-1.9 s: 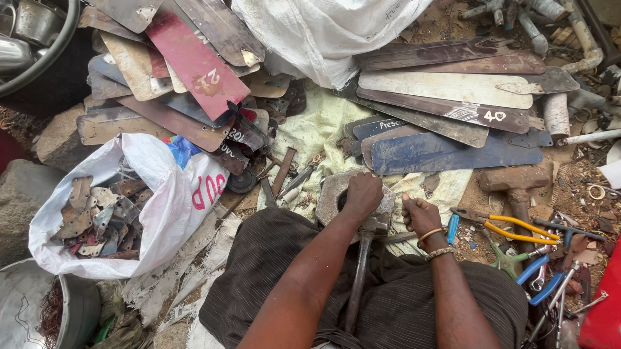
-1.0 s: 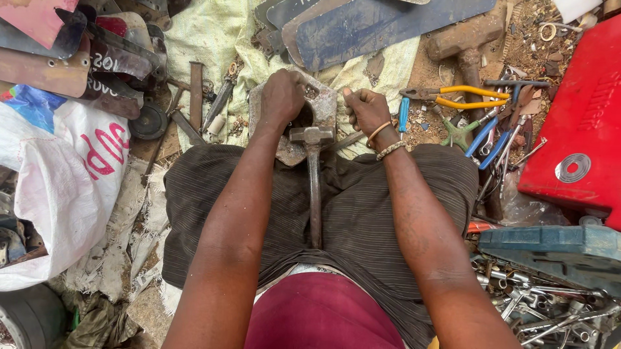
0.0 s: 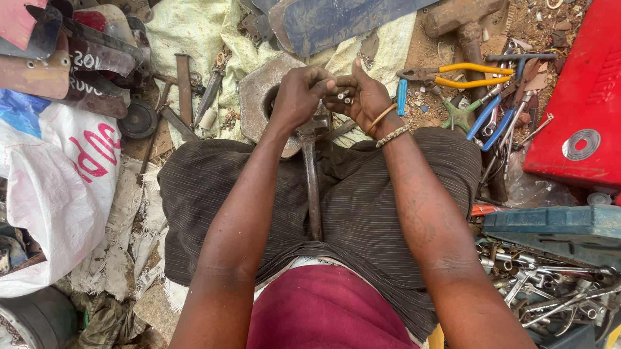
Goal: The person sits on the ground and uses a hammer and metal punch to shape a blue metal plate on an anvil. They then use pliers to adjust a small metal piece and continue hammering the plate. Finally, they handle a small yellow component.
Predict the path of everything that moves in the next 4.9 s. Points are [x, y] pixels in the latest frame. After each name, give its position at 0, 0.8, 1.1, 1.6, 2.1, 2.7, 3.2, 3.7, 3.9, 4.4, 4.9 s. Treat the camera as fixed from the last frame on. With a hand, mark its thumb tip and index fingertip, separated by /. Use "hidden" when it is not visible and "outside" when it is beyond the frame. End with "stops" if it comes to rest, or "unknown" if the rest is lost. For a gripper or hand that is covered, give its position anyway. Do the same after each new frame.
left hand: [331, 81]/[331, 83] [293, 74]/[289, 81] [301, 78]/[292, 84] [295, 75]/[290, 87] [295, 76]/[289, 84] [320, 88]/[307, 77] [272, 141]/[262, 128] [298, 259]/[282, 253] [301, 298]/[296, 271] [300, 312]/[288, 298] [273, 79]/[273, 74]
right hand: [360, 59]/[335, 83] [358, 58]/[338, 81] [358, 59]/[339, 82] [358, 60]/[340, 82] [356, 61]/[340, 82] [365, 63]/[340, 88] [339, 88]/[337, 97] [513, 260]/[508, 252] outside/[541, 346] [555, 296]/[561, 295] [343, 83]/[347, 83]

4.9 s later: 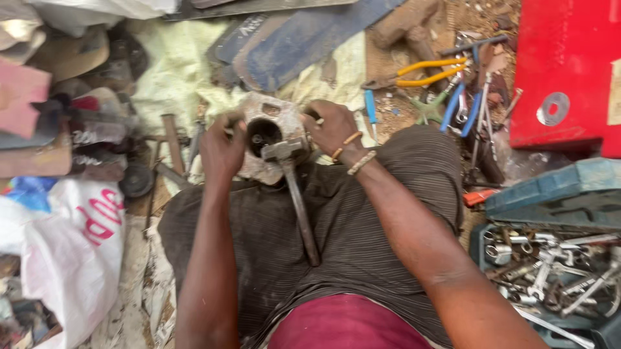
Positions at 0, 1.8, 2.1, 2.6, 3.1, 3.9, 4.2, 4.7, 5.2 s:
small steel hammer: [293, 189] [293, 189] [293, 189] [319, 190] [331, 202] [288, 177] [261, 179] [254, 153] [262, 164]
blue metal fan blade: [315, 41] [288, 88] [234, 114] [218, 108] [235, 118] [263, 118] [269, 121] [266, 118] [272, 123]
right hand: [299, 115]/[304, 114] [354, 94]/[348, 86] [312, 181]/[322, 167] [319, 188]/[324, 188] [332, 198]/[336, 184] [303, 187]/[315, 191] [304, 185]/[320, 178] [292, 178]/[308, 176] [296, 188]/[311, 192]

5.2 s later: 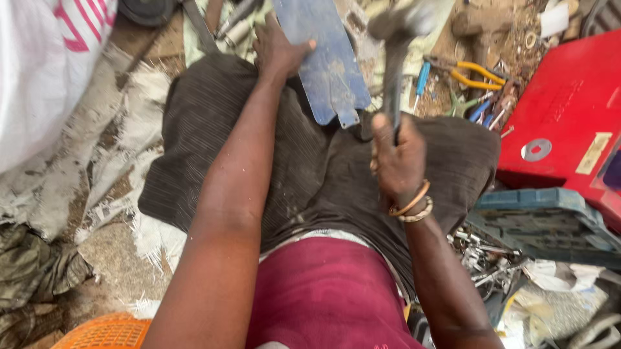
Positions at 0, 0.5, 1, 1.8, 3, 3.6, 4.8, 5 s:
small steel hammer: [393, 82] [380, 130] [411, 150] [575, 106] [496, 104] [402, 134] [357, 120] [397, 94]
blue metal fan blade: [317, 41] [317, 30] [308, 30] [317, 38] [316, 40] [310, 32] [321, 43] [314, 36]
left hand: [315, 47]/[265, 12] [317, 42]/[272, 10] [313, 44]/[264, 9] [311, 48]/[267, 19] [309, 46]/[263, 13] [301, 34]/[264, 9] [306, 42]/[267, 17] [303, 39]/[262, 8]
right hand: [383, 127]/[383, 138] [370, 138]/[369, 155] [389, 149]/[384, 165] [520, 112]/[499, 117] [451, 139]/[434, 144] [392, 145]/[383, 167] [348, 133]/[354, 150] [400, 134]/[389, 151]

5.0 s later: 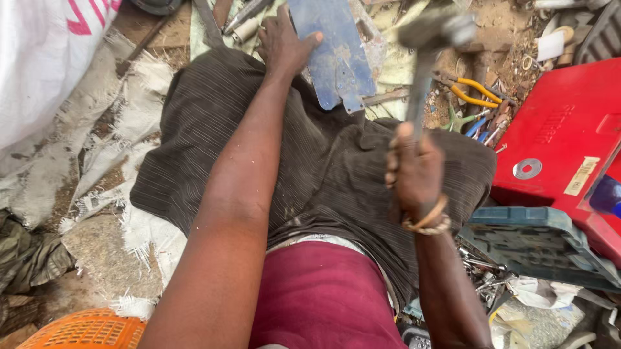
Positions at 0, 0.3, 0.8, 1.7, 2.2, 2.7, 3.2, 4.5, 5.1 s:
small steel hammer: [418, 92] [495, 110] [426, 103] [446, 108] [446, 108] [446, 108] [446, 108] [446, 108] [407, 128]
blue metal fan blade: [330, 37] [334, 46] [328, 42] outside outside outside outside outside outside
steel punch: [246, 14] [246, 14] [246, 14] [246, 14] outside outside outside outside [434, 6]
left hand: [318, 39]/[281, 5] [320, 39]/[278, 5] [282, 6]/[278, 18] [273, 13]/outside outside outside outside [411, 29]/[405, 14] [414, 41]/[411, 21]
right hand: [410, 137]/[397, 154] [396, 125]/[388, 141] [408, 112]/[413, 116] [349, 122]/[350, 89] [372, 102]/[368, 74] [345, 113]/[374, 74] [352, 105]/[371, 73] [363, 95]/[404, 62] [384, 137]/[408, 127]

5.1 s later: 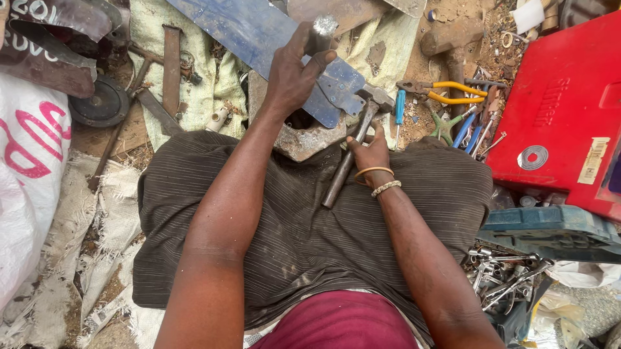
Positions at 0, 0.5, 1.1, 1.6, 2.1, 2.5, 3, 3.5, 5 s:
small steel hammer: [359, 136] [361, 139] [541, 83] [550, 162] [533, 183] [523, 154] [568, 172] [545, 170] [385, 152]
blue metal fan blade: [257, 37] [257, 37] [257, 37] [257, 37] [257, 37] [257, 37] [257, 37] [257, 37] [280, 32]
steel punch: [320, 39] [322, 41] [339, 50] [327, 50] [319, 45] [334, 57] [331, 59] [335, 60] [207, 40]
left hand: [335, 53]/[327, 32] [336, 58]/[328, 30] [345, 66]/[343, 40] [340, 71]/[330, 56] [333, 63]/[324, 47] [338, 80]/[333, 62] [339, 73]/[336, 62] [334, 74]/[338, 68] [238, 43]/[222, 34]
right hand: [349, 140]/[372, 120] [356, 132]/[364, 128] [507, 88]/[571, 48] [507, 95]/[524, 42] [433, 101]/[439, 66] [445, 99]/[450, 62] [485, 97]/[499, 46] [562, 101]/[528, 81] [361, 136]/[360, 135]

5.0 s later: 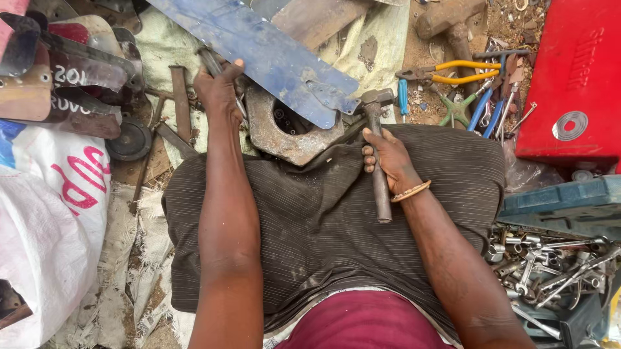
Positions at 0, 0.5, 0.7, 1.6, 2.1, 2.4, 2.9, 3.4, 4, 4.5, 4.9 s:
small steel hammer: [376, 143] [375, 139] [376, 140] [408, 87] [356, 74] [332, 98] [341, 109] [341, 114] [343, 115] [507, 103] [507, 53]
blue metal fan blade: [257, 50] [263, 77] [262, 72] [243, 75] [236, 82] [233, 66] [219, 68] stops
steel punch: [214, 70] [222, 88] [202, 83] [205, 78] [208, 77] [203, 70] [186, 82] [303, 51] [314, 54] [325, 61] [326, 54]
left hand: [241, 67]/[227, 62] [246, 80]/[230, 73] [224, 75]/[210, 70] [228, 68]/[206, 72] [230, 70]/[185, 73] [230, 62]/[187, 72] [194, 67]/[180, 73] [313, 60]/[314, 43] [319, 66]/[320, 57] [332, 73]/[331, 52] [331, 78]/[327, 58]
right hand: [366, 132]/[367, 132] [364, 126]/[366, 125] [367, 125]/[367, 123] [391, 121]/[407, 89] [344, 109]/[354, 112] [325, 120]/[338, 130] [332, 125]/[347, 134] [330, 130]/[342, 138] [333, 131]/[342, 138] [459, 89]/[455, 93] [447, 92]/[452, 104]

